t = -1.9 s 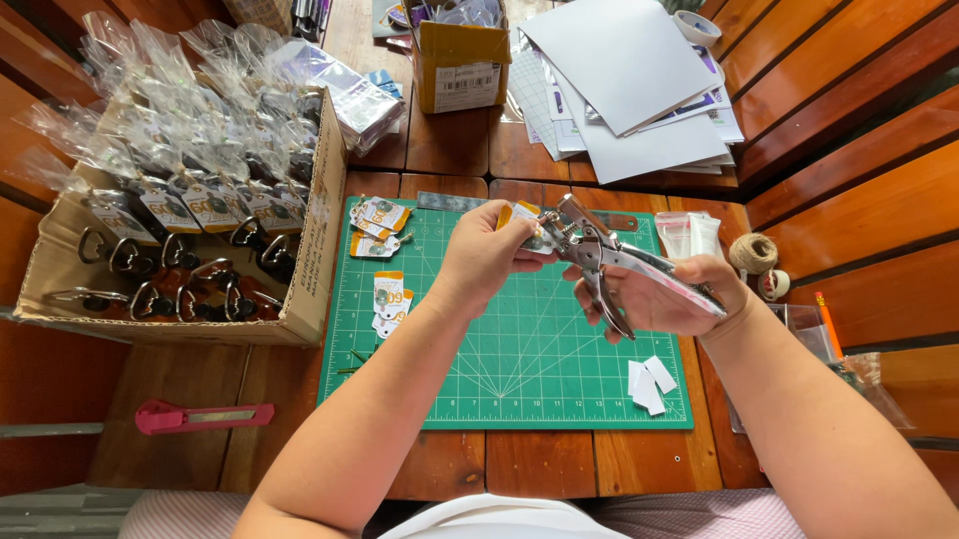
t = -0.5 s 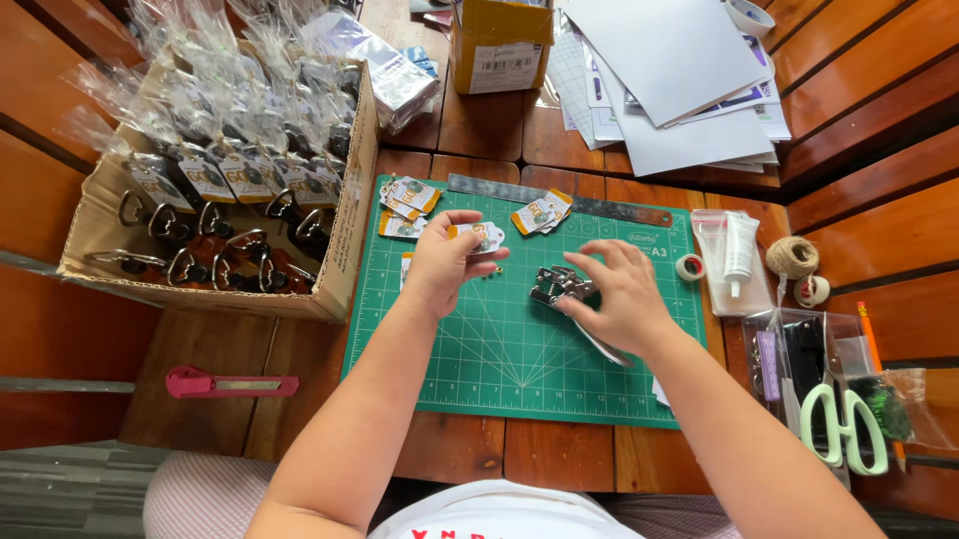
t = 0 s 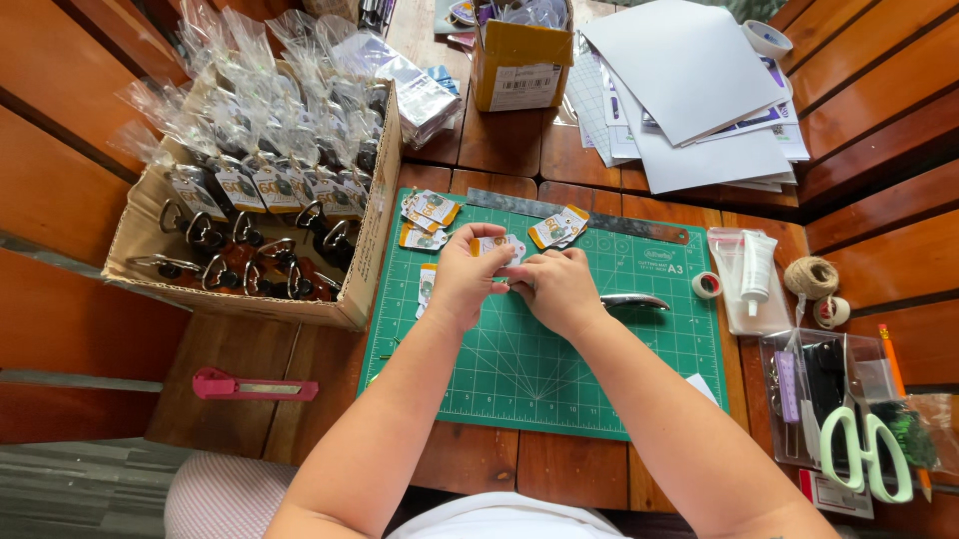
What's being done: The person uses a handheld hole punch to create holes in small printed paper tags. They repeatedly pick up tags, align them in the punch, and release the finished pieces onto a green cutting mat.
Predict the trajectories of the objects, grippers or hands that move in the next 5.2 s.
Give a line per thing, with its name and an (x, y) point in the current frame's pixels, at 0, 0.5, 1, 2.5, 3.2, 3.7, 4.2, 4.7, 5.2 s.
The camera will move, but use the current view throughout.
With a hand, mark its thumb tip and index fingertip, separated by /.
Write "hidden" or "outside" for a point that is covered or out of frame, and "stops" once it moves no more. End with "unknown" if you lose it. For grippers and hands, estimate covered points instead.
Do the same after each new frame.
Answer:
metal hole punch pliers: (611, 302) (611, 302) (611, 302) (611, 302) (611, 312) (603, 308) (608, 272) (626, 251) (626, 251)
orange and white printed paper tag: (501, 247) (509, 246) (547, 251) (567, 253) (526, 260) (523, 266) (531, 261) (546, 237) (547, 236)
small metal eyelet: hidden hidden (567, 250) (583, 246) (545, 264) (538, 271) (547, 266) hidden hidden
left hand: (508, 248)/(500, 231) (519, 239)/(512, 235) (557, 244)/(556, 237) (581, 244)/(581, 221) (541, 253)/(531, 257) (535, 263)/(524, 266) (542, 258)/(532, 258) (557, 232)/(545, 234) (558, 228)/(547, 231)
right hand: (515, 289)/(516, 284) (542, 272)/(539, 269) (572, 246)/(576, 242) (589, 248)/(591, 243) (616, 376)/(615, 278) (623, 362)/(612, 284) (631, 322)/(630, 247) (652, 298)/(647, 212) (656, 295)/(650, 209)

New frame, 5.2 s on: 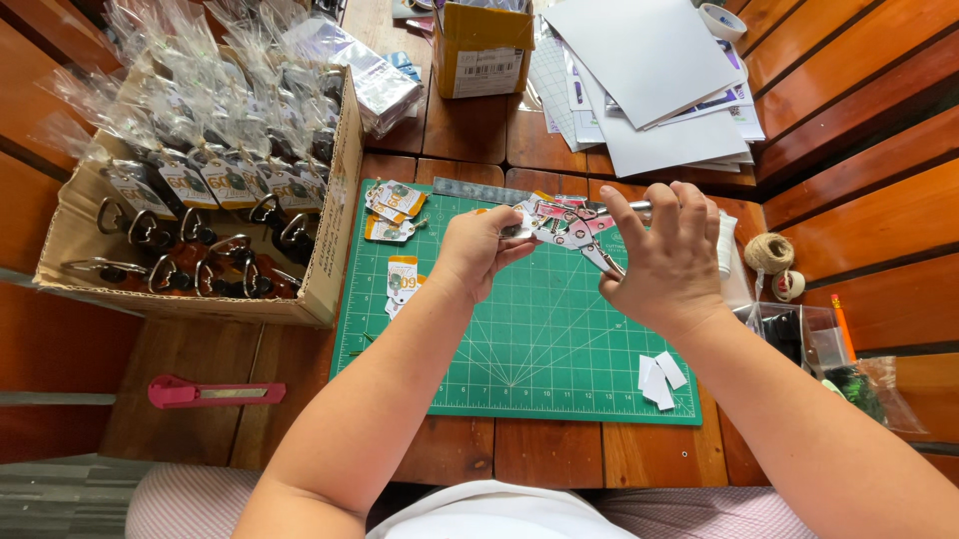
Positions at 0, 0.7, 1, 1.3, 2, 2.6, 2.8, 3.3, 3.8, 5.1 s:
metal hole punch pliers: (581, 232) (580, 230) (581, 229) (581, 227) (579, 232) (546, 278) (541, 287) (535, 295) (544, 287) (538, 297)
orange and white printed paper tag: (511, 223) (515, 220) (515, 216) (515, 214) (513, 203) hidden hidden hidden hidden hidden
left hand: (521, 214)/(511, 217) (522, 210)/(511, 214) (521, 205)/(509, 210) (520, 203)/(509, 208) (502, 173)/(517, 214) (540, 256)/(524, 284) (563, 260)/(574, 301) (560, 294)/(569, 294) (578, 300)/(583, 306) (567, 306)/(566, 320)
right hand: (621, 277)/(610, 191) (620, 273)/(607, 189) (621, 272)/(606, 192) (623, 270)/(607, 192) (608, 282)/(604, 210) (595, 308)/(504, 293) (585, 319)/(500, 300) (576, 365)/(494, 316) (564, 359)/(500, 310) (545, 366)/(517, 343)

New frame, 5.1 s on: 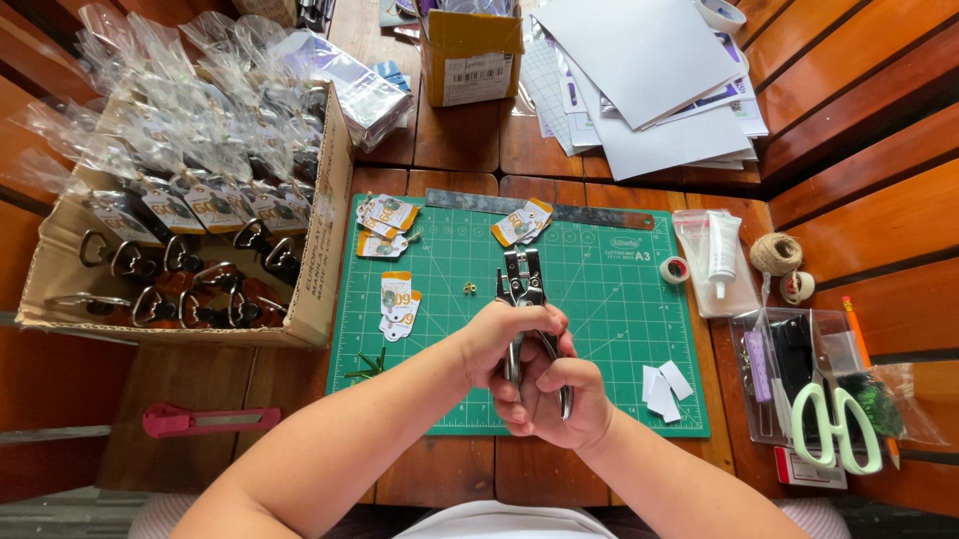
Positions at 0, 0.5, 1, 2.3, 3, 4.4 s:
metal hole punch pliers: (529, 314) (545, 312) (541, 322) (578, 334) (594, 344) (577, 290)
orange and white printed paper tag: hidden hidden (511, 272) (526, 279) (471, 232) (479, 211)
left hand: (559, 323)/(559, 337) (514, 226)/(536, 283) (526, 231)/(526, 246) (544, 273)/(553, 253) (477, 214)/(479, 214) (476, 184)/(482, 197)
right hand: (540, 383)/(511, 361) (574, 389)/(517, 352) (581, 396)/(504, 366) (642, 347)/(545, 354) (651, 368)/(538, 357) (576, 336)/(583, 271)

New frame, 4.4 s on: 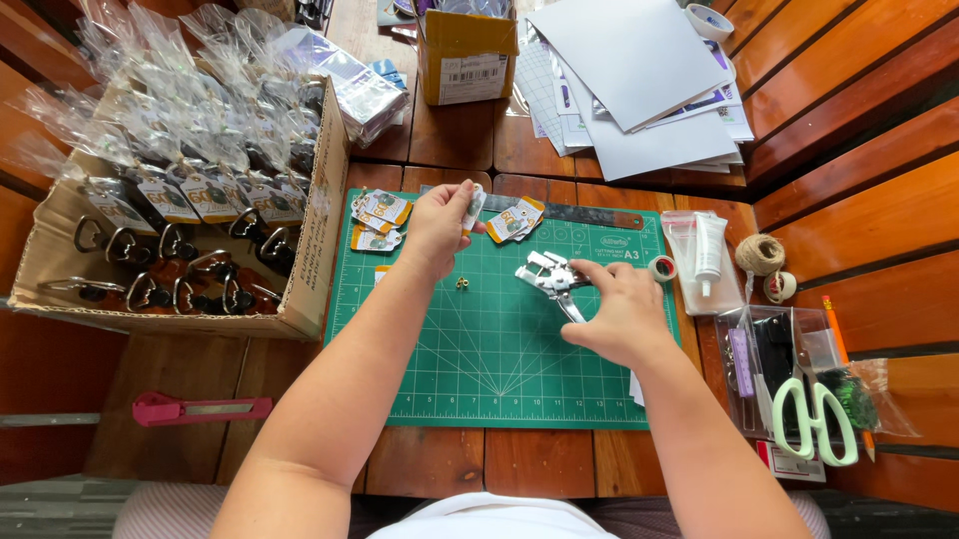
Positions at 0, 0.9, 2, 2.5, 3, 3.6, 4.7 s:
metal hole punch pliers: (566, 286) (552, 284) (552, 284) (552, 284) (558, 290) (575, 265) (576, 250)
orange and white printed paper tag: (472, 207) (513, 232) (513, 221) stops
orange and white printed paper tag: (382, 274) (382, 274) (382, 274) (385, 290) (408, 285) (476, 232) (490, 229)
left hand: (469, 181)/(475, 194) (523, 233)/(521, 233) (391, 303)/(392, 265) (391, 303)/(381, 263) (424, 279)/(416, 279) (494, 219)/(491, 219) (510, 219)/(510, 225)
right hand: (565, 332)/(573, 269) (530, 223)/(533, 216) (538, 209)/(539, 204) (574, 354)/(569, 257) (581, 339)/(571, 268) (639, 303)/(558, 272) (648, 263)/(556, 267)

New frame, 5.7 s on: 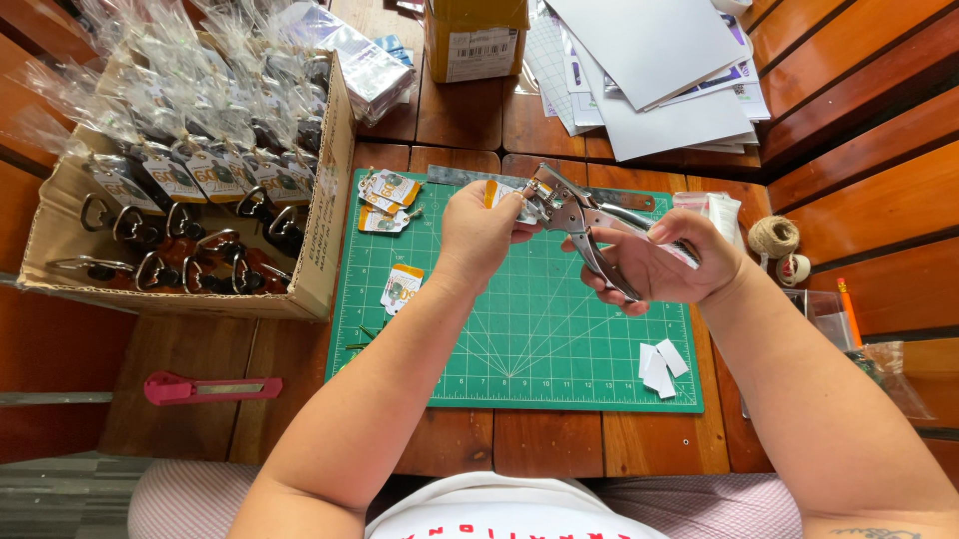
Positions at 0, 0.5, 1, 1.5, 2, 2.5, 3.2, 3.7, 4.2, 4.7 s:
metal hole punch pliers: (596, 226) (593, 224) (589, 223) (586, 230) (602, 234) (566, 278) (576, 267) stops
orange and white printed paper tag: (509, 201) (506, 199) (503, 200) (506, 204) (480, 204) (437, 219) (438, 237) (442, 234) (450, 235) (487, 235)
small metal eyelet: hidden hidden hidden hidden hidden hidden hidden (473, 264) (486, 249) (502, 230)
left hand: (519, 195)/(519, 198) (516, 196)/(515, 197) (513, 195)/(512, 197) (519, 201)/(514, 206) (486, 201)/(485, 198) (440, 218)/(439, 209) (449, 231)/(439, 222) (458, 225)/(440, 222) (468, 222)/(449, 223) (498, 225)/(494, 223)
right hand: (668, 242)/(574, 250) (671, 243)/(575, 256) (663, 243)/(580, 258) (670, 230)/(558, 252) (682, 237)/(573, 255) (587, 330)/(568, 251) (471, 272)/(471, 258) (480, 267)/(478, 270) (497, 270)/(492, 279) (511, 228)/(506, 226)

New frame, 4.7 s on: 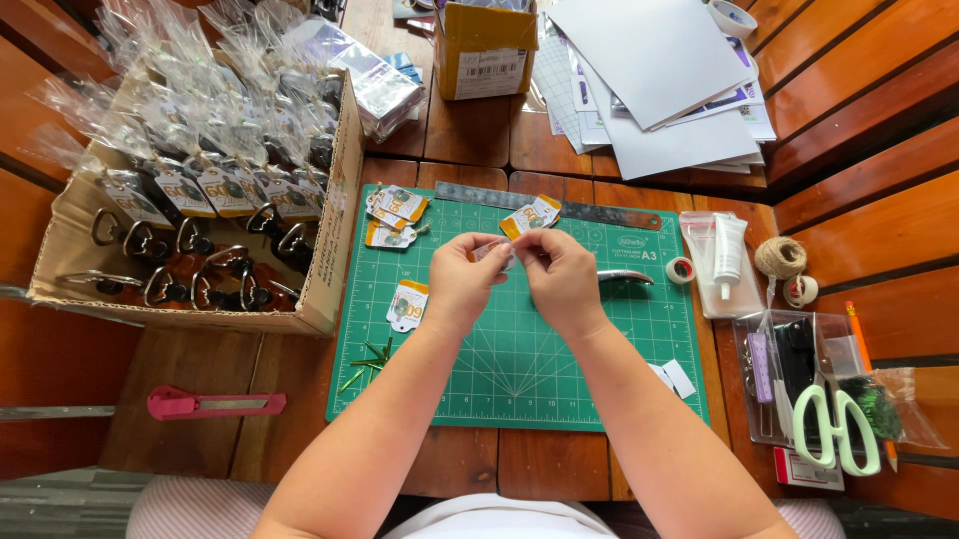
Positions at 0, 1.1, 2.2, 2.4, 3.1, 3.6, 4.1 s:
metal hole punch pliers: (604, 284) (579, 295) (589, 262) stops
orange and white printed paper tag: (498, 255) (509, 275) (522, 255) (520, 252) (522, 242) stops
small metal eyelet: (512, 250) (521, 278) hidden hidden hidden hidden hidden
left hand: (508, 244)/(504, 242) (517, 267)/(510, 272) (527, 242)/(515, 244) (526, 238)/(516, 239) (528, 230)/(518, 230) stops
right hand: (521, 248)/(516, 246) (606, 354)/(592, 263) (626, 310)/(615, 223) (624, 306)/(616, 220) stops

